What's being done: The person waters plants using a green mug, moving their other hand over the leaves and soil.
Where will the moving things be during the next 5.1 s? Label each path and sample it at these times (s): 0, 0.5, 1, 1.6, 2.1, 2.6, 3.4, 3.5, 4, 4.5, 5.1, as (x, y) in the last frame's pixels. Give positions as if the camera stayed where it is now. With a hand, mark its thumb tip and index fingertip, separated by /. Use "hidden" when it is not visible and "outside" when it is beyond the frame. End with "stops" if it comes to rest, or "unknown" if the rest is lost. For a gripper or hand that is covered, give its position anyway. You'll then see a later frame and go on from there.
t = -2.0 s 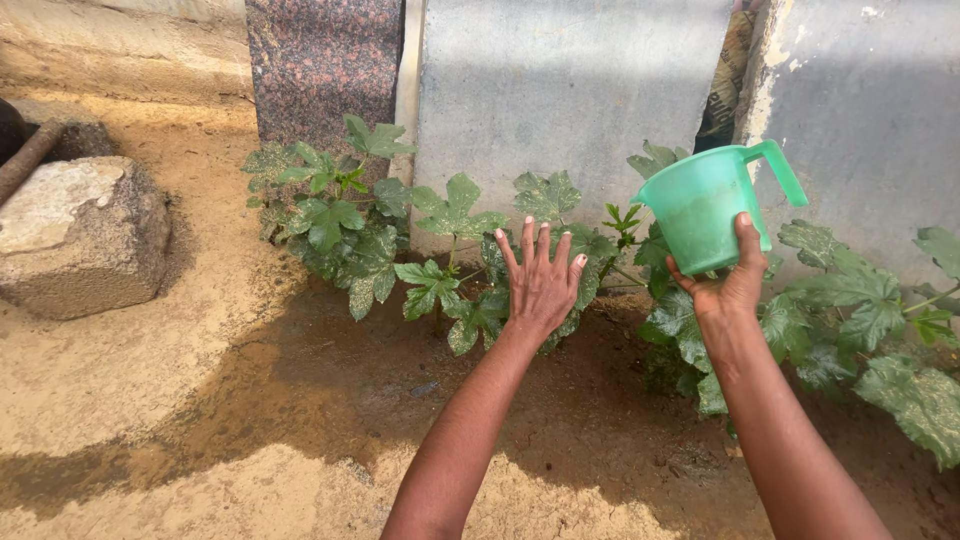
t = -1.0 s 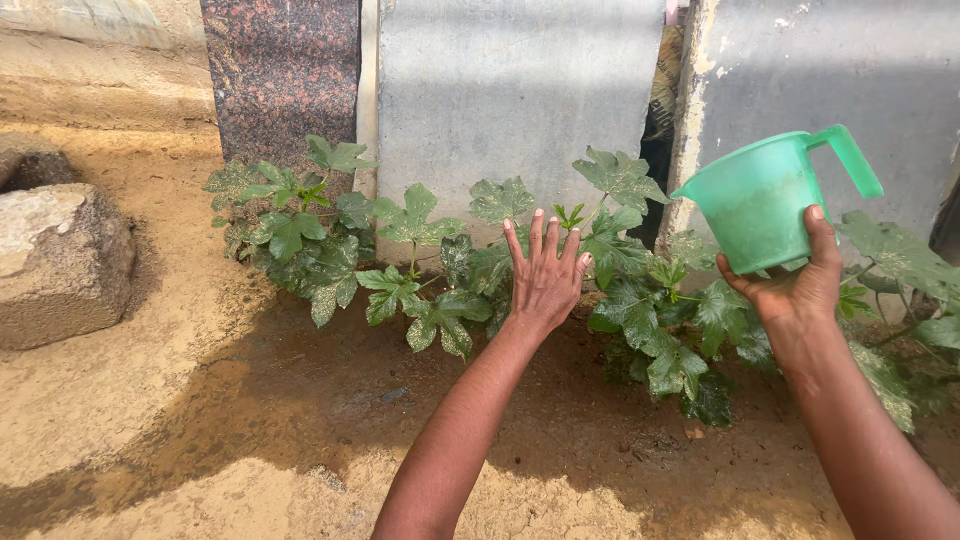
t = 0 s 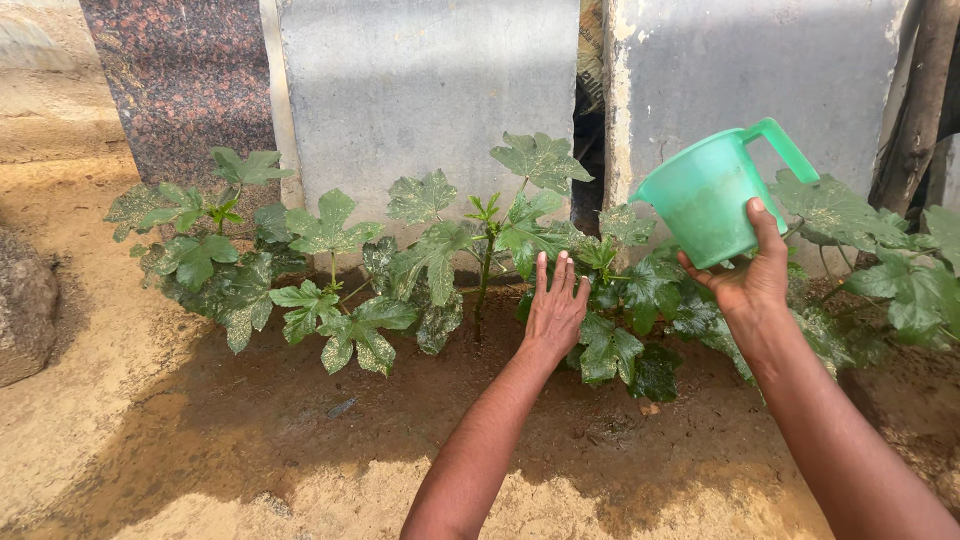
green plastic mug: (708, 198) (811, 173) (918, 203) (894, 233) (870, 243) (885, 224) (728, 208) (713, 210) (685, 213) (679, 200) (610, 205)
left hand: (562, 317)/(580, 278) (605, 307)/(606, 276) (670, 329)/(667, 299) (672, 344)/(670, 313) (663, 346)/(662, 316) (653, 332)/(656, 300) (574, 312)/(567, 286) (571, 316)/(565, 289) (540, 295)/(552, 262) (476, 285)/(484, 236) (490, 306)/(502, 277)
right hand: (747, 207)/(746, 213) (872, 189)/(843, 186) outside/(952, 215) (952, 245)/(929, 250) (915, 252)/(922, 275) (938, 238)/(913, 244) (776, 218)/(761, 212) (757, 218)/(741, 213) (726, 220)/(712, 220) (726, 208)/(704, 206) (651, 207)/(639, 200)

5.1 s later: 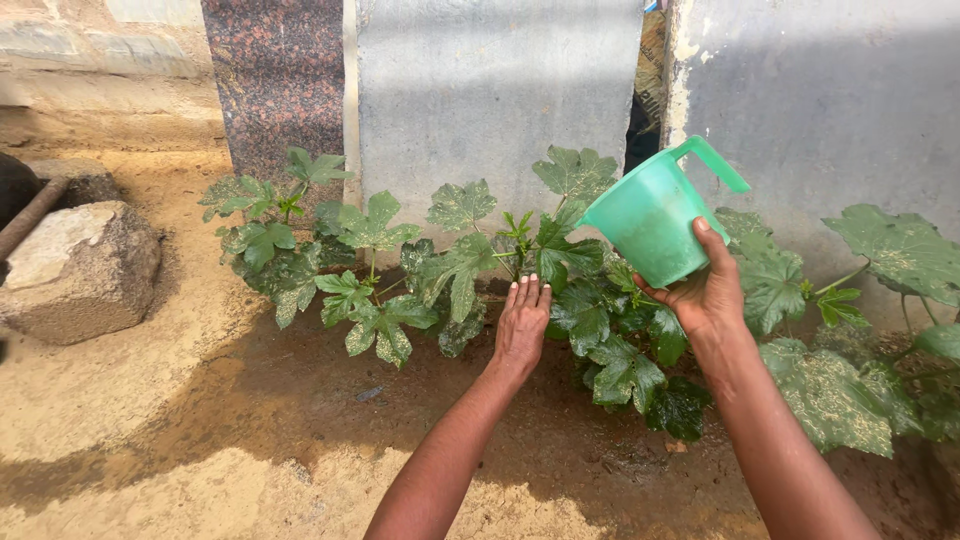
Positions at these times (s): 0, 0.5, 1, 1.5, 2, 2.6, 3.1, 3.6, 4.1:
green plastic mug: (654, 220) (590, 215) (592, 206) (595, 193) (477, 217) (437, 242) (432, 235) (404, 222) (355, 212)
left hand: (527, 314)/(542, 285) (523, 337)/(545, 294) (522, 323)/(541, 279) (475, 251)/(490, 209) (385, 245)/(396, 253) (415, 270)/(413, 249) (405, 272)/(409, 245) (349, 268)/(323, 249) (334, 281)/(323, 272)
right hand: (696, 226)/(690, 218) (618, 223)/(641, 225) (628, 212)/(625, 210) (632, 196)/(627, 192) (502, 220)/(509, 213) (450, 242)/(472, 243) (445, 240)/(471, 236) (412, 224)/(443, 223) (357, 213)/(398, 213)

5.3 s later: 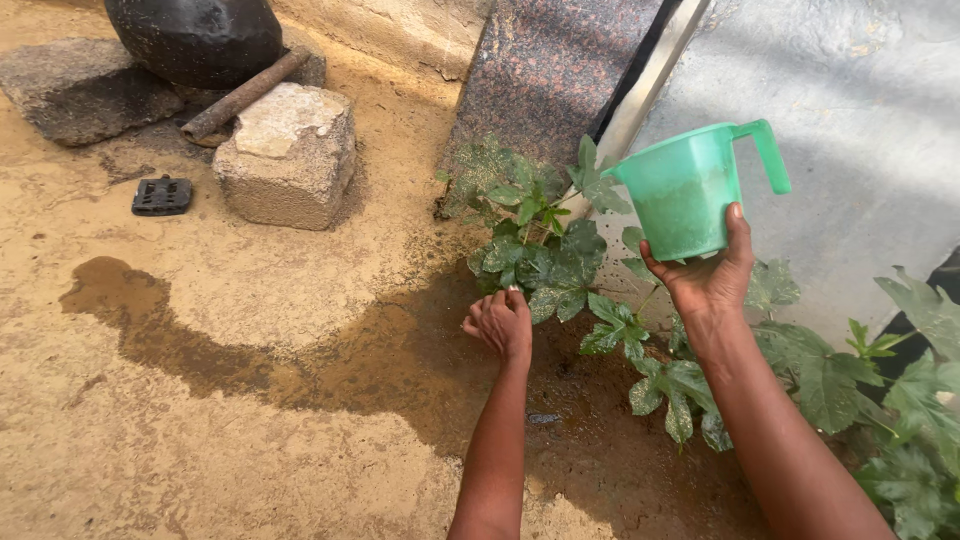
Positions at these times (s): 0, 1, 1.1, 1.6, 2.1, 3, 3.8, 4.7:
green plastic mug: (682, 193) (790, 340) (788, 335) (783, 331) (934, 351) outside outside outside
left hand: (512, 293)/(509, 298) (648, 298)/(656, 310) (647, 301)/(655, 307) (664, 300)/(650, 298) (672, 317)/(669, 299) (838, 382)/(837, 384) (826, 449)/(838, 448) (829, 456)/(882, 407)
right hand: (727, 213)/(711, 209) (847, 367)/(818, 353) (845, 363)/(820, 348) (844, 358)/(812, 343) outside/(955, 365) outside outside outside

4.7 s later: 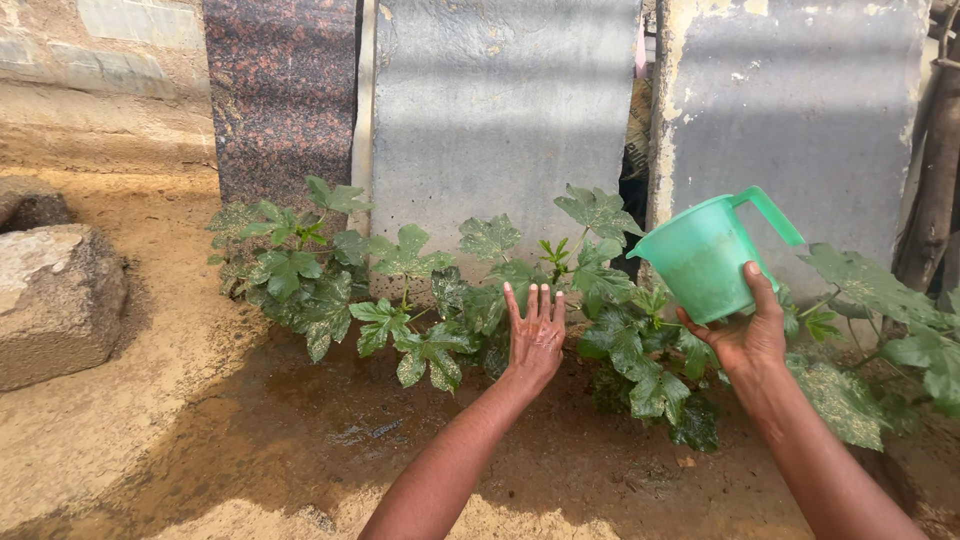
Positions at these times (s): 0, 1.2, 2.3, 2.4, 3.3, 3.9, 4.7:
green plastic mug: (705, 260) (733, 306) (943, 274) (953, 279) (897, 307) outside outside
left hand: (547, 343)/(557, 293) (561, 346)/(569, 339) (626, 373)/(609, 373) (627, 373)/(623, 370) (624, 408)/(657, 373) (660, 405)/(694, 370) (834, 383)/(868, 349)
right hand: (743, 270)/(737, 269) (757, 315)/(784, 332) outside outside (932, 319)/outside outside outside

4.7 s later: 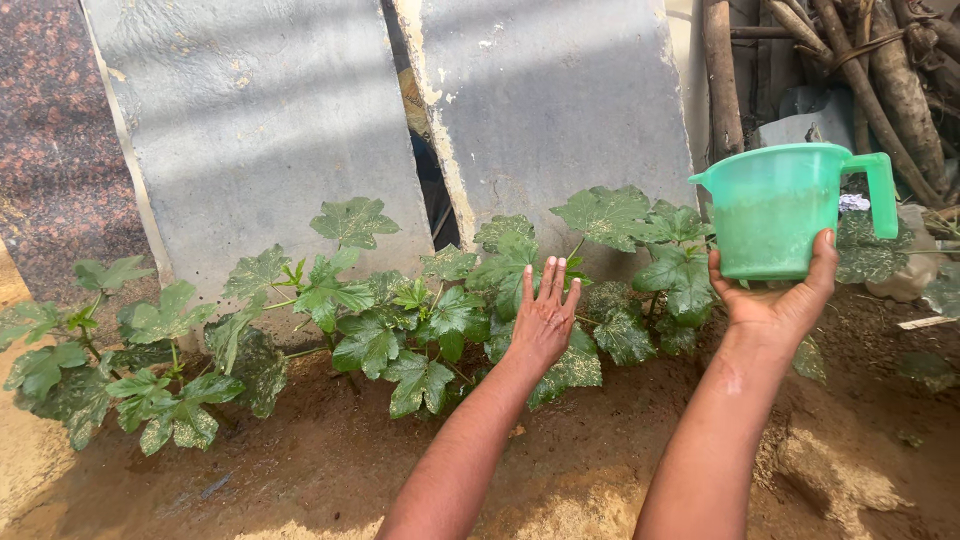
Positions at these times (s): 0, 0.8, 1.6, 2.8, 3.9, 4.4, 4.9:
green plastic mug: (774, 212) (835, 258) (821, 234) (725, 260) (720, 262) (740, 246) (765, 259)
left hand: (554, 314)/(575, 275) (660, 304)/(641, 270) (662, 332)/(671, 337) (636, 371)/(634, 376) (635, 376)/(635, 376) (630, 355)/(632, 350) (622, 353)/(625, 348)
right hand: (826, 236)/(807, 231) (885, 274)/(891, 275) (856, 248)/(876, 265) (737, 268)/(778, 289) (729, 268)/(777, 292) (755, 255)/(787, 272) (775, 264)/(824, 291)

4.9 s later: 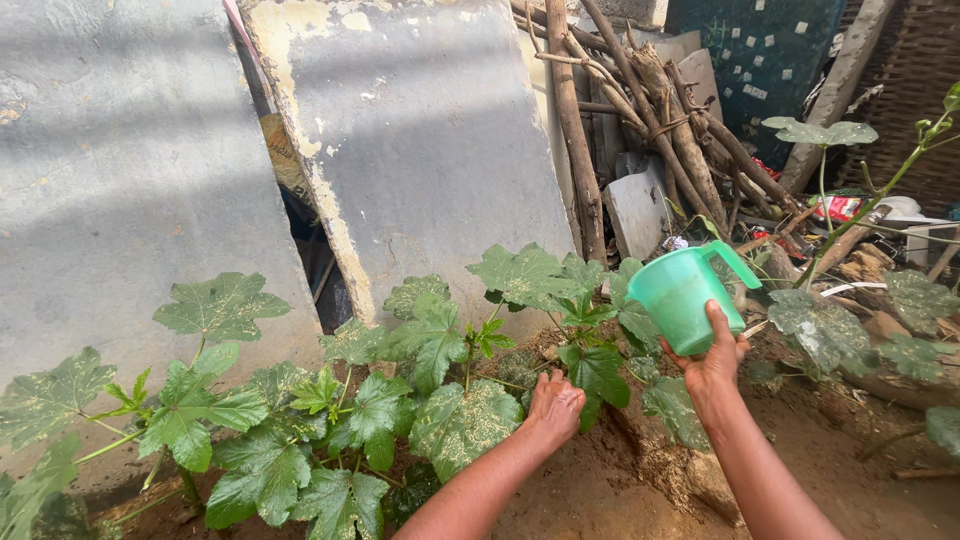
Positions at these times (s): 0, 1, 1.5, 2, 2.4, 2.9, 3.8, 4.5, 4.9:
green plastic mug: (686, 301) (667, 304) (665, 304) (662, 286) (619, 273) (558, 283) (536, 296) (547, 285) (612, 268)
left hand: (563, 412)/(564, 406) (568, 421)/(564, 416) (570, 419)/(565, 412) (573, 394)/(572, 384) (501, 327)/(501, 323) (430, 332)/(426, 301) (403, 343)/(418, 302) (403, 339)/(418, 299) (433, 326)/(438, 287)
right hand: (703, 307)/(733, 325) (682, 310)/(721, 326) (684, 310)/(713, 328) (693, 292)/(701, 299) (653, 281)/(659, 282) (589, 289)/(596, 290) (560, 299)/(583, 307) (573, 291)/(587, 294) (640, 273)/(653, 277)

